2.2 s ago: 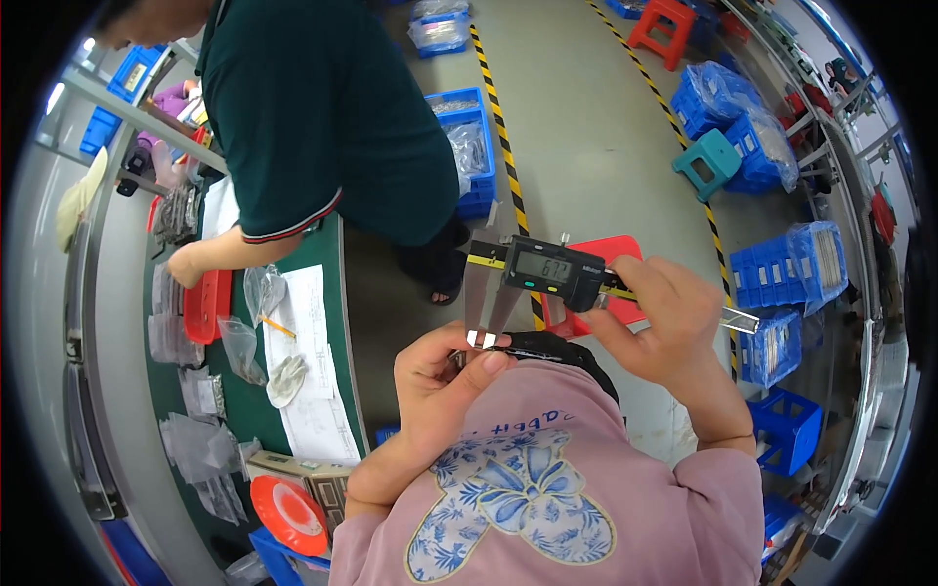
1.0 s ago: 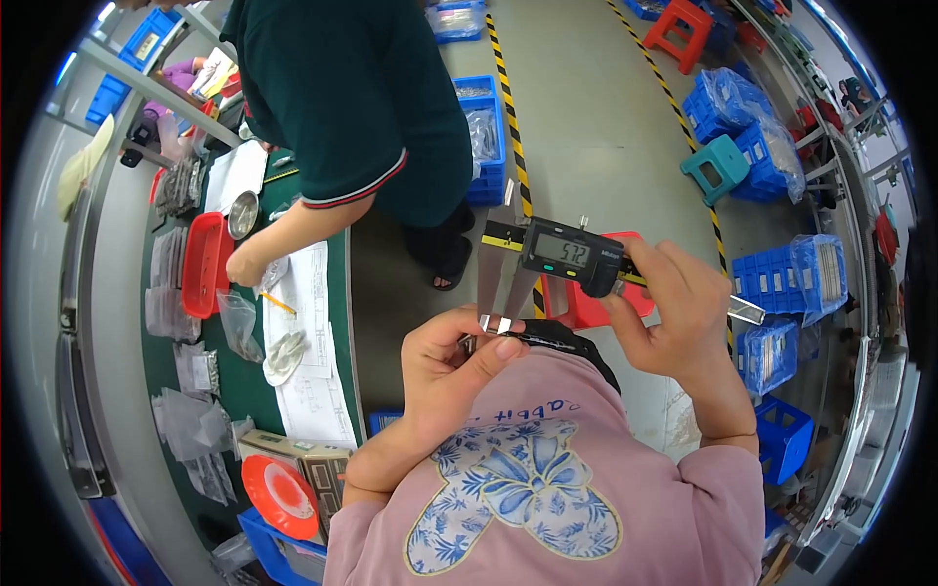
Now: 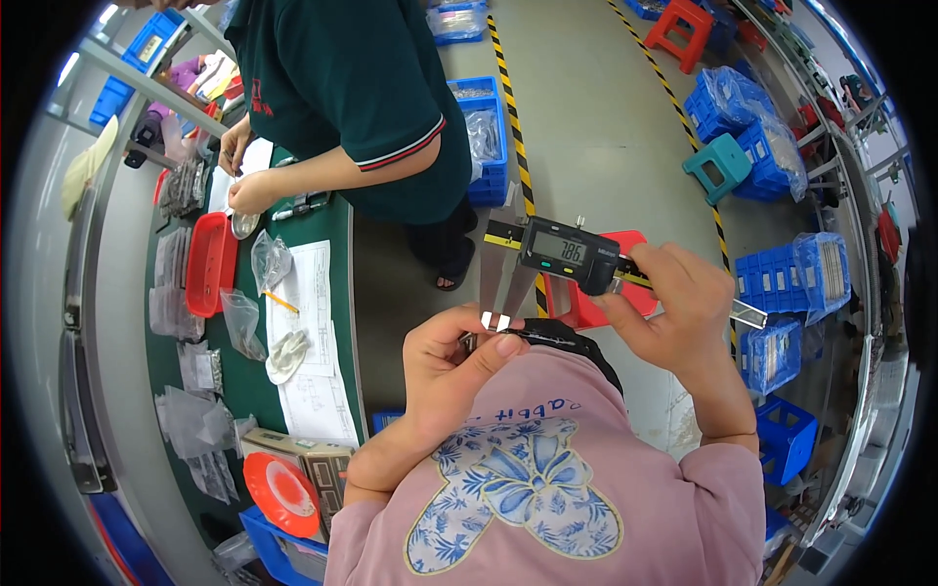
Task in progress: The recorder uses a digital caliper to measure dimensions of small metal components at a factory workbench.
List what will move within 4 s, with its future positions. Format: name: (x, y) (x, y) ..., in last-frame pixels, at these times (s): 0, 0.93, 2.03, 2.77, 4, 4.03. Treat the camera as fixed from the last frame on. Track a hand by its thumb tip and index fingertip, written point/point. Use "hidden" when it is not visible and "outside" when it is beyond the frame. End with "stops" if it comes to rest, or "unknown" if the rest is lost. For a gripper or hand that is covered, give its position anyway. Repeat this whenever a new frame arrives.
digital caliper: (601, 265) (599, 265) (581, 257) (587, 261) (592, 267) (592, 267)
right hand: (605, 293)/(634, 264) (601, 292)/(639, 268) (587, 285)/(602, 246) (593, 289)/(611, 251) (598, 290)/(621, 263) (598, 290)/(621, 264)

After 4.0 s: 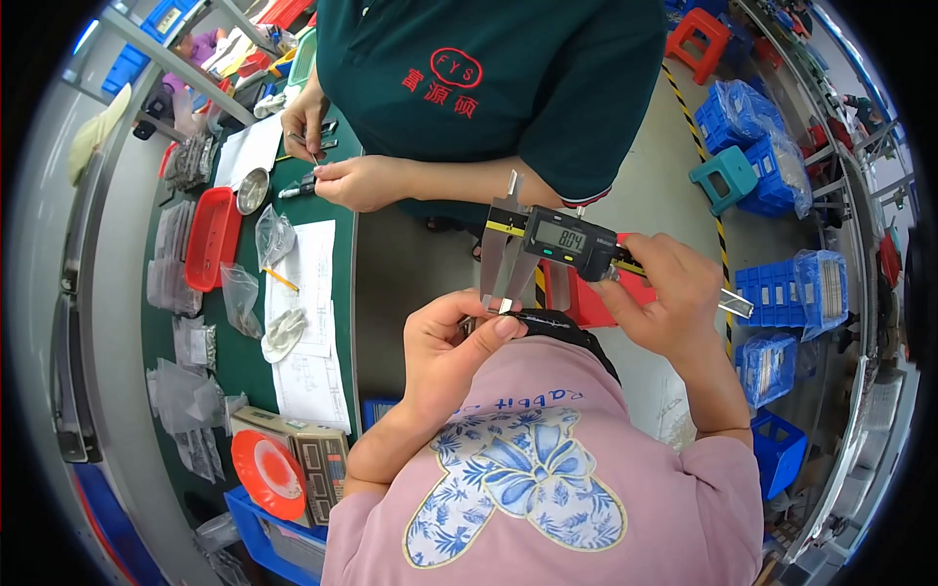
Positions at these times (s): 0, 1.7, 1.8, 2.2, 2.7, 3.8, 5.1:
digital caliper: (601, 255) (604, 255) (603, 255) (603, 253) (599, 248) (383, 265) (266, 153)
right hand: (605, 279)/(630, 254) (609, 281)/(627, 247) (609, 281)/(628, 247) (604, 280)/(625, 246) (599, 277)/(622, 244) (381, 281)/(397, 286) (258, 169)/(261, 161)

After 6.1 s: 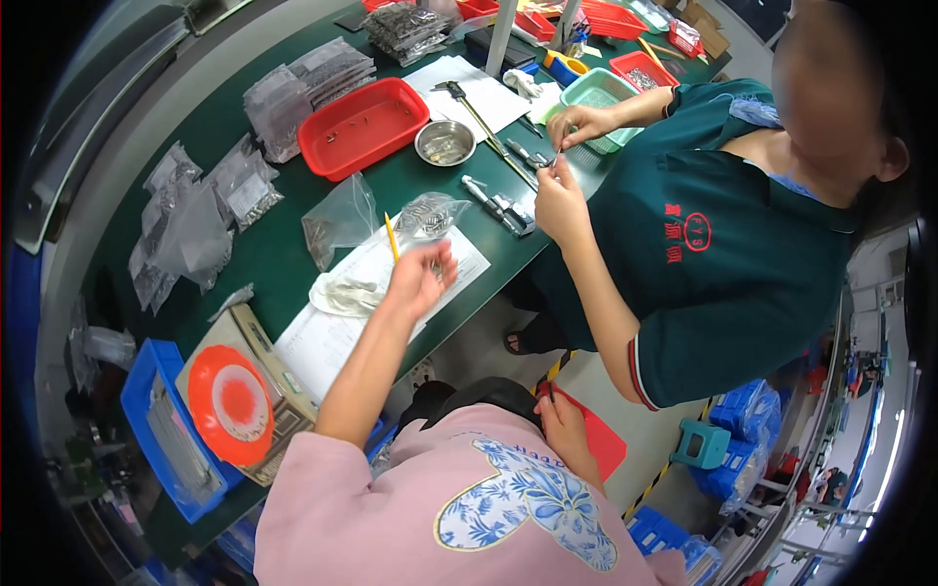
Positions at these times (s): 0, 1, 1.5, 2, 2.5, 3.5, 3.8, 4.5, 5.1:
red plastic basket tray: (363, 129) (363, 129) (361, 134) (352, 174) (345, 168) stops
thin black gauge rod: (551, 394) (534, 369) (540, 371) (543, 360) (544, 380) (490, 347) (524, 396) (498, 388) (464, 371)
small metal sleeve: (331, 138) (331, 138) (331, 138) (331, 138) (353, 166) (468, 315) (513, 387) (477, 387) (441, 361)
left hand: (433, 250)/(443, 246) (398, 214)/(422, 221) (366, 188)/(355, 180) (323, 191)/(320, 192) (316, 175)/(315, 176) (464, 322)/(466, 309) (499, 385)/(505, 375) (466, 388)/(475, 377) (439, 365)/(435, 365)
right hand: (542, 401)/(539, 410) (529, 373)/(528, 386) (532, 375)/(532, 387) (534, 368)/(538, 379) (541, 384)/(540, 380) (496, 360)/(500, 365) (522, 403)/(526, 393) (510, 395)/(514, 391) (473, 377)/(481, 376)

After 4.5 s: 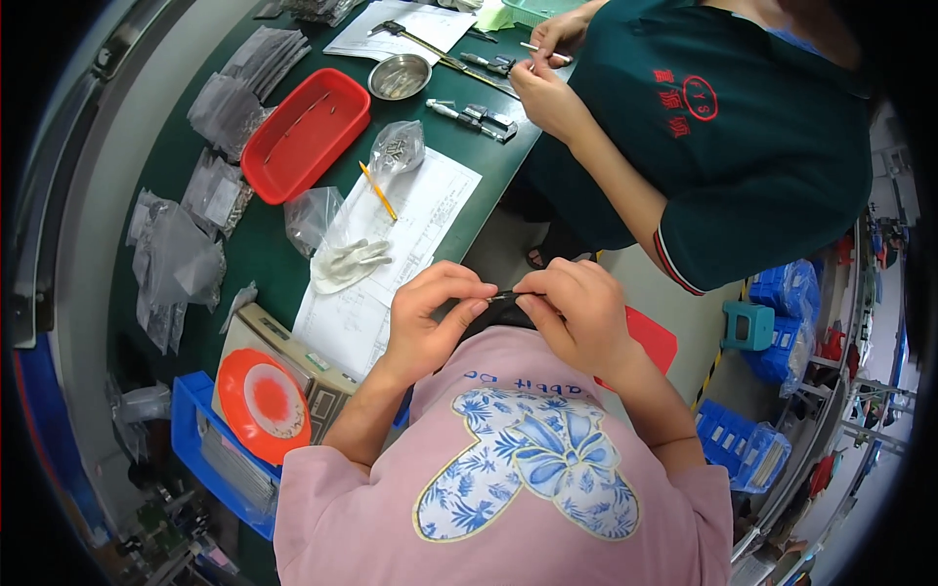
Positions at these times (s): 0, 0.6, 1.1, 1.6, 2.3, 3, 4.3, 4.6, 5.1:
thin black gauge rod: (516, 294) (475, 287) (479, 293) (493, 290) (495, 295) (494, 294) (499, 287) (491, 292) (490, 297)
small metal sleeve: (490, 297) (439, 278) (443, 284) (451, 284) (456, 287) stops
left hand: (484, 305)/(489, 290) (447, 289)/(444, 290) (453, 293)/(447, 290) (458, 297)/(452, 293) (462, 299)/(455, 297) stops
right hand: (532, 300)/(535, 293) (487, 290)/(495, 287) (487, 295)/(503, 295) (499, 293)/(514, 290) (500, 296)/(520, 296) (503, 301)/(519, 289) (500, 293)/(512, 286) (497, 291)/(509, 285) (498, 299)/(506, 293)

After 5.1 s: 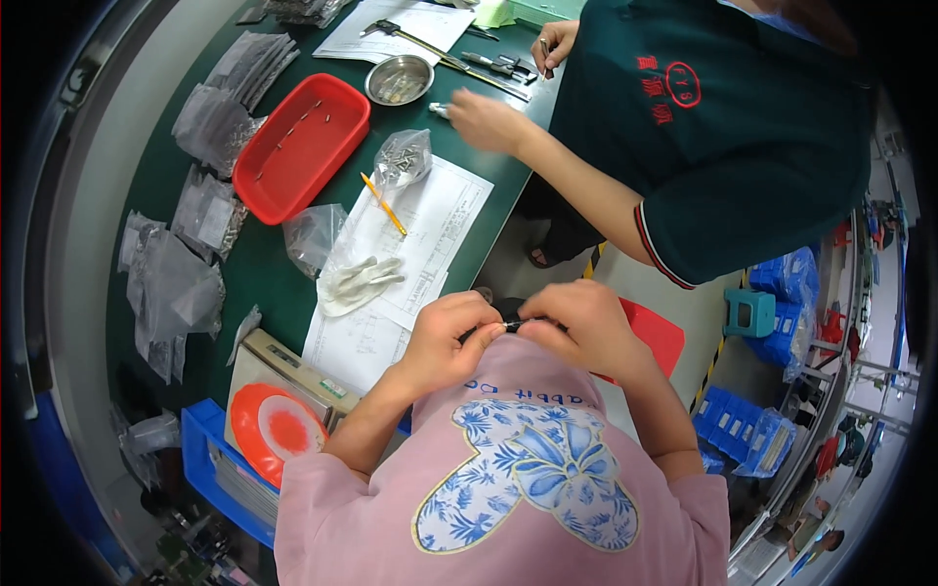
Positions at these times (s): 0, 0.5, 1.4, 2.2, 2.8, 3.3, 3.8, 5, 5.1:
thin black gauge rod: (523, 324) (533, 315) (536, 331) hidden hidden hidden (478, 270) (523, 314) (523, 314)
small metal sleeve: hidden hidden hidden hidden hidden hidden (444, 254) (482, 311) (482, 311)
left hand: (498, 328)/(492, 327) (506, 327)/(498, 326) (506, 333)/(496, 336) (461, 302)/(465, 299) (333, 127)/(330, 131) (340, 127)/(342, 129) (434, 258)/(438, 247) (478, 317)/(475, 306) (479, 317)/(477, 306)
right hand: (532, 325)/(540, 318) (533, 326)/(534, 313) (528, 340)/(533, 325) (523, 327)/(532, 316) (555, 308)/(550, 311) (533, 302)/(529, 297) (504, 275)/(497, 266) (527, 325)/(543, 316) (528, 325)/(544, 316)

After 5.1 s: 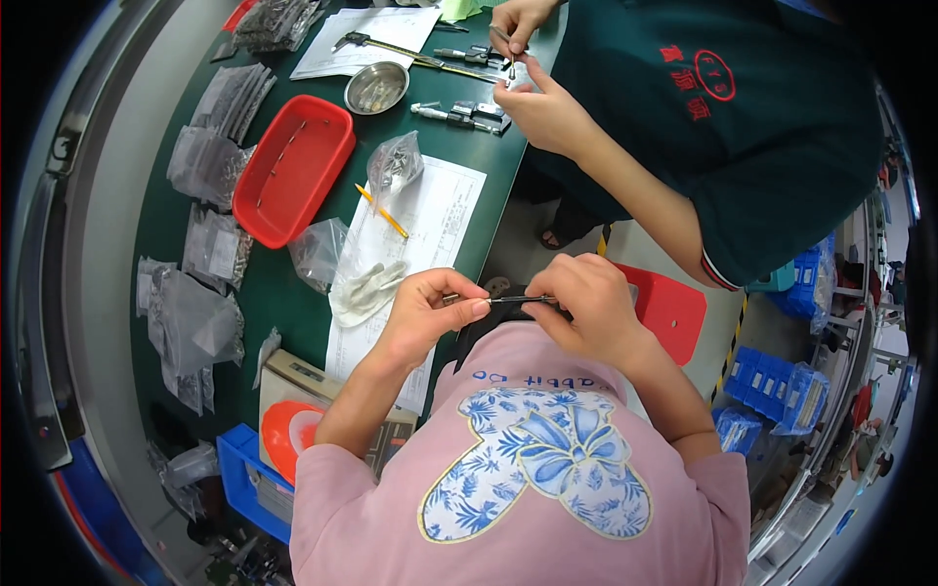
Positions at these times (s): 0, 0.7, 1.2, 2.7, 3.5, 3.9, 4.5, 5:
small metal sleeve: (485, 302) (494, 306) (499, 308) (508, 310) (508, 308) (507, 309) (506, 310) (508, 302)
left hand: (483, 309)/(479, 297) (491, 312)/(489, 301) (495, 313)/(492, 304) (504, 315)/(501, 309) (506, 311)/(503, 305) unknown
right hand: (532, 310)/(546, 299) (533, 310)/(552, 302) (534, 310)/(549, 305) (528, 310)/(536, 306) (523, 322)/(525, 303) (522, 317)/(526, 296) (522, 316)/(529, 299) (526, 309)/(530, 292)

